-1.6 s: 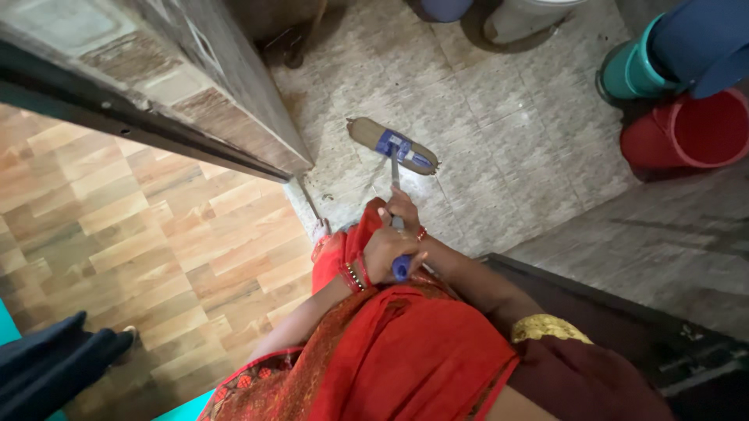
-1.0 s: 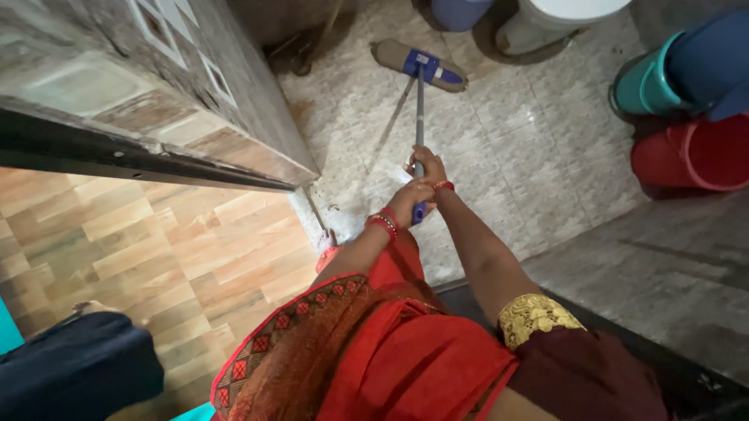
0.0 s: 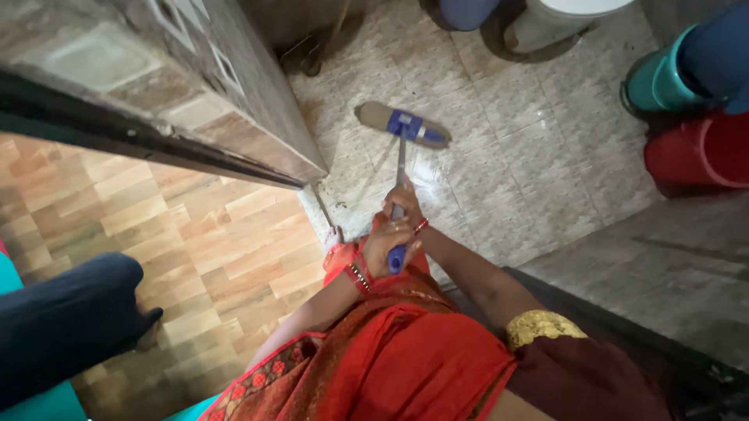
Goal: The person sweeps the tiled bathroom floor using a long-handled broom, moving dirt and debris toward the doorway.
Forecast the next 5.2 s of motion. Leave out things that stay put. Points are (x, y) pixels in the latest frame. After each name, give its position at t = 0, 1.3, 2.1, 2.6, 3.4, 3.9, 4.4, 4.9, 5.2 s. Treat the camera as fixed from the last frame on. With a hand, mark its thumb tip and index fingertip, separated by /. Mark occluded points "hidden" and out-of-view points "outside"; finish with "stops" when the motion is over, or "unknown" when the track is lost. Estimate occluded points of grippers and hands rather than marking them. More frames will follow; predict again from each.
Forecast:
long-handled broom with blue and brown head: (401, 161) (398, 178) (403, 152) (398, 206) (413, 123) (399, 207) (433, 114) (409, 153) (391, 204)
left hand: (418, 242)/(405, 244) (407, 263)/(397, 269) (406, 247)/(398, 240) (408, 289)/(395, 297) (417, 228)/(413, 220) (391, 293)/(382, 288) (418, 203)/(415, 191) (391, 245)/(389, 226) (379, 286)/(368, 279)
right hand: (385, 202)/(394, 206) (379, 216)/(386, 221) (383, 201)/(387, 191) (375, 244)/(385, 247) (392, 189)/(395, 169) (366, 253)/(376, 254) (409, 163)/(407, 163) (377, 206)/(384, 199) (359, 247)/(368, 245)

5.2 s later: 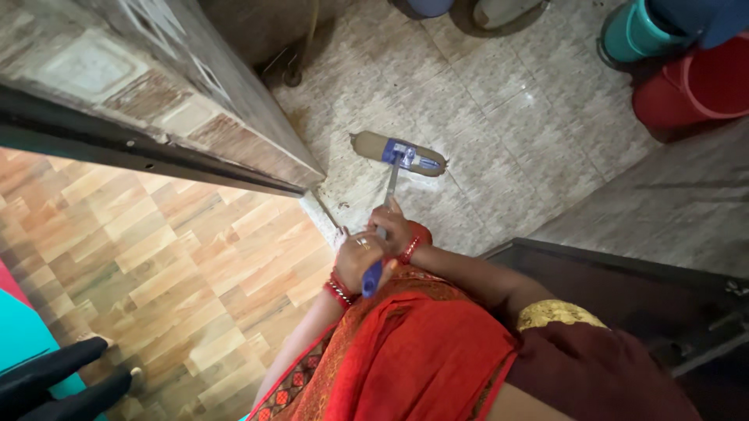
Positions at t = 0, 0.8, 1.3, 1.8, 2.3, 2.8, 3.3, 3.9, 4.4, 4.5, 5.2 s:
long-handled broom with blue and brown head: (392, 182) (414, 90) (410, 182) (422, 117) (422, 116) (401, 170) (417, 80) (406, 153) (400, 141) (399, 114) (389, 144)
left hand: (394, 261)/(382, 256) (421, 181)/(417, 174) (406, 268)/(401, 257) (431, 215)/(434, 211) (421, 208)/(424, 200) (412, 257)/(401, 252) (424, 168)/(422, 156) (409, 243)/(407, 229) (413, 202)/(409, 198) (409, 177)/(405, 170) (403, 231)/(400, 225)
right hand: (367, 232)/(376, 229) (407, 133)/(403, 142) (387, 233)/(391, 227) (409, 180)/(415, 181) (400, 189)/(406, 169) (375, 226)/(382, 220) (398, 140)/(405, 134) (389, 214)/(391, 200) (380, 191)/(384, 190) (380, 170)/(384, 166) (379, 210)/(384, 202)

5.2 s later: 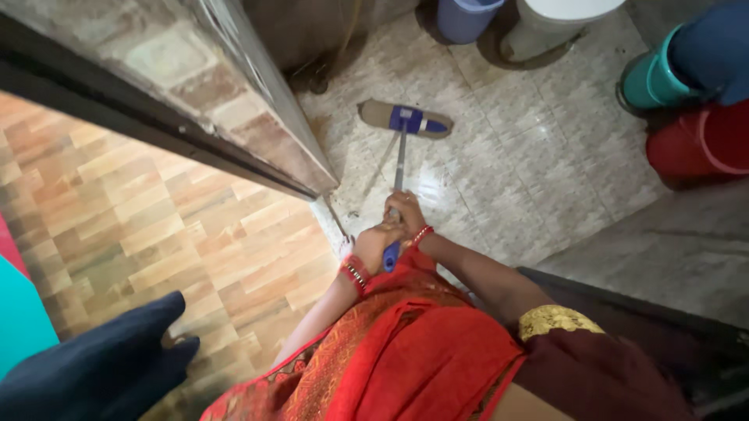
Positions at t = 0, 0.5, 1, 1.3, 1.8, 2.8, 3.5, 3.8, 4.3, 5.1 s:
long-handled broom with blue and brown head: (400, 159) (398, 180) (396, 104) (397, 133) (398, 182) (402, 147) (403, 139) (403, 114) (399, 182) (399, 115)
left hand: (407, 243)/(404, 237) (414, 255)/(408, 254) (421, 190)/(415, 186) (417, 224)/(411, 216) (420, 263)/(409, 259) (421, 230)/(418, 220) (432, 227)/(435, 217) (429, 202)/(430, 196) (423, 267)/(414, 255) (423, 204)/(421, 199)
right hand: (385, 222)/(390, 215) (385, 241)/(390, 233) (392, 177)/(397, 160) (389, 183)/(390, 186) (385, 241)/(389, 233) (391, 203)/(394, 201) (408, 205)/(405, 194) (404, 191)/(403, 172) (387, 236)/(397, 232) (398, 180)/(403, 174)

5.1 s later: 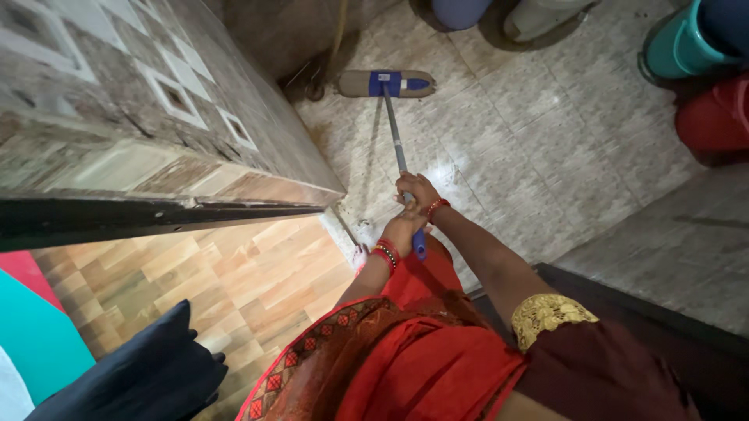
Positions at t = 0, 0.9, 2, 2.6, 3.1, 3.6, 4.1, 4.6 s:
long-handled broom with blue and brown head: (394, 133) (390, 211) (392, 244) (390, 122) (389, 164) (392, 185) (391, 170) (393, 196)
left hand: (426, 230)/(424, 224) (410, 307)/(401, 299) (404, 331)/(399, 323) (410, 185)/(407, 177) (411, 260)/(397, 244) (399, 218)/(392, 220) (402, 203)/(391, 211) (403, 268)/(394, 266)
right hand: (399, 203)/(404, 196) (384, 276)/(389, 264) (379, 285)/(391, 282) (385, 154)/(390, 157) (383, 193)/(386, 194) (377, 215)/(378, 205) (381, 209)/(381, 204) (385, 228)/(395, 230)

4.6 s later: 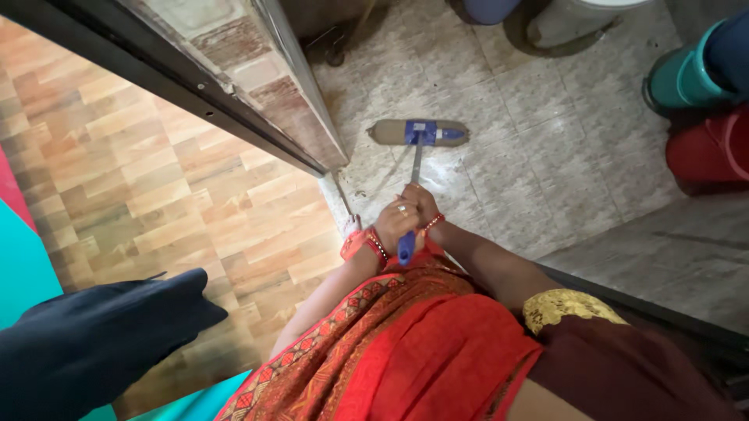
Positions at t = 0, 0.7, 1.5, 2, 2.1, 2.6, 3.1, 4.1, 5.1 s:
long-handled broom with blue and brown head: (417, 163) (431, 100) (435, 155) (440, 98) (437, 109) (415, 182) (440, 117) (414, 162) (408, 202)
left hand: (421, 229)/(414, 225) (438, 165)/(436, 158) (464, 224)/(455, 220) (456, 178)/(447, 174) (452, 191)/(442, 186) (428, 260)/(417, 254) (439, 190)/(437, 185) (391, 235)/(392, 231) (385, 274)/(387, 267)
right hand: (398, 196)/(407, 200) (422, 129)/(419, 133) (428, 186)/(431, 186) (428, 146)/(427, 143) (421, 158)/(422, 155) (394, 219)/(397, 216) (418, 168)/(421, 161) (386, 217)/(386, 209) (382, 241)/(383, 226)

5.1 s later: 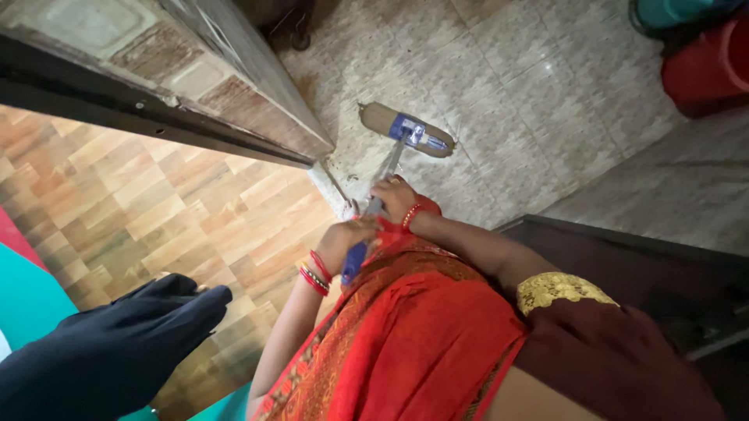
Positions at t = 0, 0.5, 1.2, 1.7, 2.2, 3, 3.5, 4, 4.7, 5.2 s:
long-handled broom with blue and brown head: (391, 163) (425, 79) (389, 141) (402, 108) (437, 87) (423, 91) (447, 71) (395, 141) (459, 61) (406, 116)
left hand: (377, 242)/(379, 234) (425, 164)/(422, 161) (364, 233)/(367, 222) (379, 194)/(381, 187) (427, 175)/(429, 168) (398, 175)/(402, 165) (419, 159)/(421, 153) (347, 221)/(343, 218) (441, 143)/(442, 139) (364, 192)/(360, 189)
right hand: (376, 208)/(374, 193) (412, 134)/(410, 126) (373, 196)/(364, 181) (384, 170)/(376, 155) (418, 153)/(416, 125) (397, 149)/(393, 131) (415, 138)/(416, 116) (352, 193)/(346, 185) (435, 132)/(433, 106) (367, 171)/(363, 158)

